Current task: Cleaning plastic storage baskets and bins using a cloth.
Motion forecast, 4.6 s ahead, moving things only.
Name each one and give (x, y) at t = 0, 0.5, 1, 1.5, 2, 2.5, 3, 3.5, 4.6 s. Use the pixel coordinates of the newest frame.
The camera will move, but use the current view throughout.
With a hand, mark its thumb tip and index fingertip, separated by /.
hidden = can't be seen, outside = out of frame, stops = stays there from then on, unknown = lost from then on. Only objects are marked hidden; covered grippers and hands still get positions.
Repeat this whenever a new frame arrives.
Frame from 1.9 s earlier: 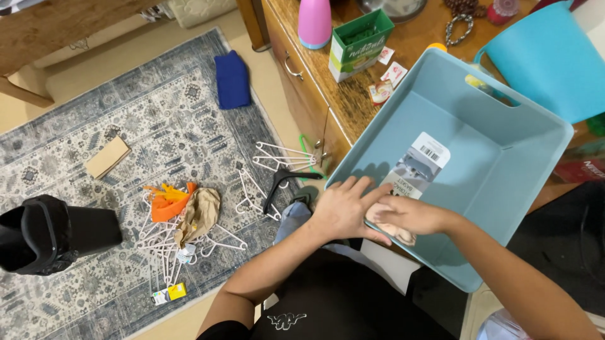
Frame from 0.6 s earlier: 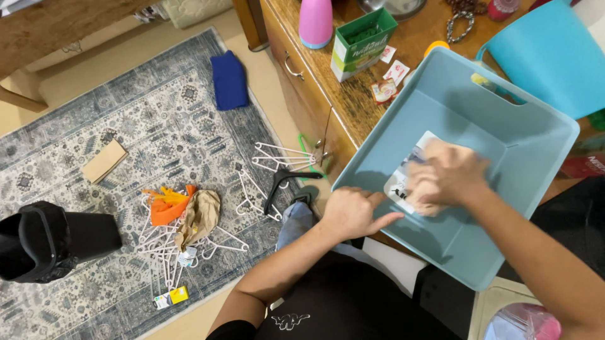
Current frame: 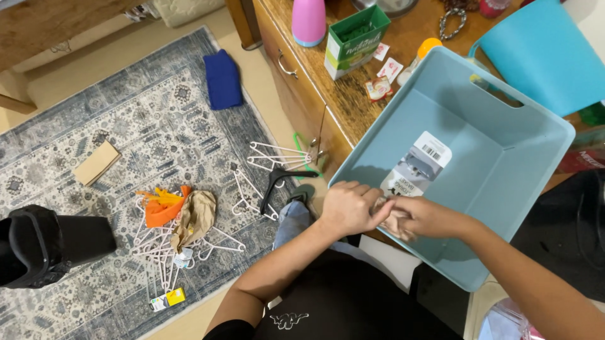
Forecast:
light blue plastic storage basket: (454, 165) (455, 167) (457, 170) (459, 170) (457, 171) (461, 170) (470, 179) (467, 188) (438, 175)
peach cleaning cloth: (397, 221) (423, 226) (385, 202) (433, 142) (417, 141) (390, 227) (437, 217) (467, 176) (390, 193)
left hand: (390, 204)/(380, 195) (389, 205)/(380, 193) (382, 200)/(387, 182) (386, 212)/(389, 181) (391, 208)/(387, 172) (400, 203)/(390, 169) (377, 204)/(388, 167) (393, 211)/(414, 175) (373, 200)/(391, 174)
right hand: (397, 230)/(386, 215) (424, 222)/(416, 214) (378, 208)/(371, 195) (431, 152)/(432, 138) (424, 152)/(422, 138) (388, 225)/(389, 223) (434, 233)/(434, 218) (457, 179)/(474, 170) (382, 205)/(388, 177)

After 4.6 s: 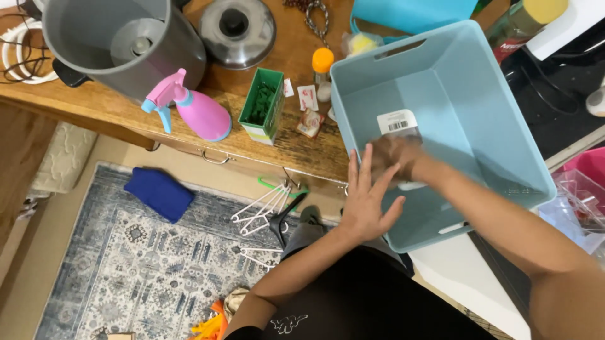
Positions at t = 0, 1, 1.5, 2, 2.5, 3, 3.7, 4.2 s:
light blue plastic storage basket: (437, 135) (430, 141) (434, 144) (431, 148) (433, 150) (432, 155) (468, 204) (419, 273)
peach cleaning cloth: (388, 159) (409, 183) (421, 143) (409, 110) (404, 236) (438, 243) (556, 271) (545, 269)
left hand: (403, 198)/(398, 165) (372, 198)/(385, 161) (378, 195)/(386, 170) (374, 199)/(367, 201) (380, 198)/(361, 202) (393, 209)/(370, 211) (439, 243)/(407, 214) (424, 308)/(376, 309)
right hand: (390, 173)/(373, 148) (412, 166)/(407, 172) (416, 146)/(434, 136) (412, 123)/(421, 102) (408, 236)/(404, 238) (384, 263)/(386, 237) (506, 293)/(505, 287) (508, 303)/(513, 299)

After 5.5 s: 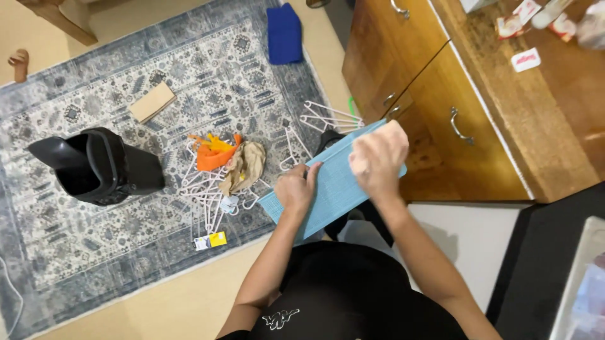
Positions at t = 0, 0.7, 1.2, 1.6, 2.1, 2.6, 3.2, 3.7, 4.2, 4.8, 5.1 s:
light blue plastic storage basket: (333, 181) (361, 169) (425, 183) (465, 162) outside outside outside outside outside outside outside
peach cleaning cloth: (380, 145) (381, 161) (465, 166) (575, 183) outside outside outside outside outside outside outside
left hand: (320, 165)/(307, 175) (344, 154)/(334, 163) (432, 143)/(410, 145) (512, 109)/(474, 112) outside (588, 128)/outside (556, 113)/(576, 81) (573, 109)/(598, 88) (576, 106)/(592, 91) (565, 109)/(581, 95) (567, 115)/(576, 104)
right hand: (346, 158)/(353, 142) (356, 177)/(350, 162) (455, 175)/(463, 150) (566, 154)/(589, 144) outside outside (594, 89)/outside outside outside outside outside

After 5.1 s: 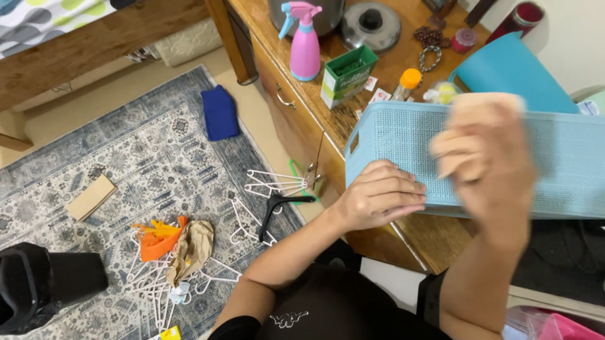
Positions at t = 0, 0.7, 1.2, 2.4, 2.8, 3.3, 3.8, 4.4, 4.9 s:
light blue plastic storage basket: (477, 161) (468, 155) (469, 156) (478, 146) (487, 144) (487, 135) (468, 151) (450, 158) (454, 163)
peach cleaning cloth: (473, 132) (551, 135) (579, 141) (444, 141) (595, 136) (468, 124) (499, 123) (493, 126) (433, 161)
left hand: (421, 205)/(422, 198) (416, 196)/(413, 168) (414, 198)/(411, 178) (416, 201)/(418, 190) (410, 194)/(404, 130) (399, 158)/(385, 105) (391, 162)/(386, 131) (404, 190)/(392, 146) (422, 241)/(420, 196)
right hand: (471, 146)/(476, 123) (520, 147)/(573, 118) (565, 143)/(562, 138) (440, 181)/(450, 129) (559, 154)/outside (433, 152)/(469, 120) (471, 132)/(521, 111) (475, 140)/(510, 114) (438, 183)/(447, 149)

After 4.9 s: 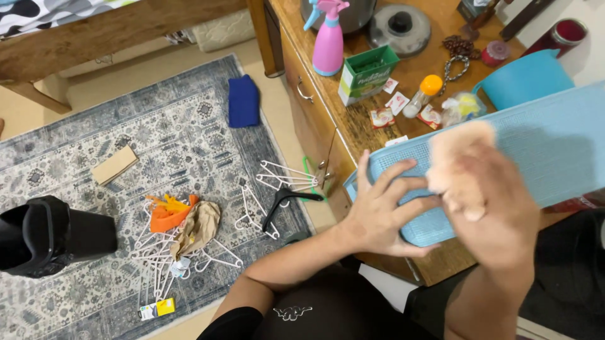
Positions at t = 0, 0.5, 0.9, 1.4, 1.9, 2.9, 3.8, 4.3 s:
light blue plastic storage basket: (482, 170) (475, 173) (476, 171) (479, 159) (488, 162) (534, 163) (551, 186) (539, 191)
peach cleaning cloth: (460, 165) (512, 150) (545, 149) (519, 141) (438, 160) outside outside outside
left hand: (435, 244)/(441, 199) (421, 234)/(428, 202) (426, 231)/(429, 199) (393, 189)/(383, 141) (402, 182)/(393, 142) (573, 143)/outside (544, 240)/(575, 158) (491, 246)/(518, 185)
right hand: (462, 188)/(477, 154) (498, 160)/(521, 137) (531, 148)/(547, 136) (497, 163)/(523, 134) (426, 193)/(434, 154) outside outside (576, 179)/outside

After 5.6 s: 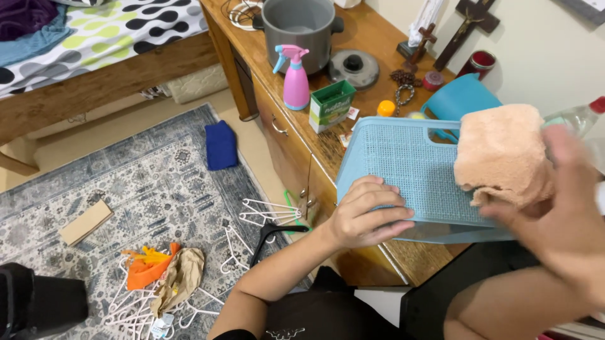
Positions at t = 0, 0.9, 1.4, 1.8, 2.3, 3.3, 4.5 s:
light blue plastic storage basket: (449, 179) (443, 176) (438, 176) (442, 180) (448, 181) (441, 179) (470, 183)
peach cleaning cloth: (501, 156) (521, 144) (512, 148) (524, 159) (437, 160) (550, 142) (469, 161)
left hand: (411, 220)/(410, 212) (408, 219)/(406, 215) (411, 226)/(412, 221) (401, 215)/(404, 190) (411, 230)/(414, 205) (398, 235)/(405, 217) (424, 240)/(425, 205)
right hand: (481, 208)/(536, 135) (490, 152)/(518, 138) (492, 167)/(502, 154) (504, 174)/(511, 164) (428, 189)/(457, 148) (562, 149)/(530, 139) (467, 193)/(486, 152)

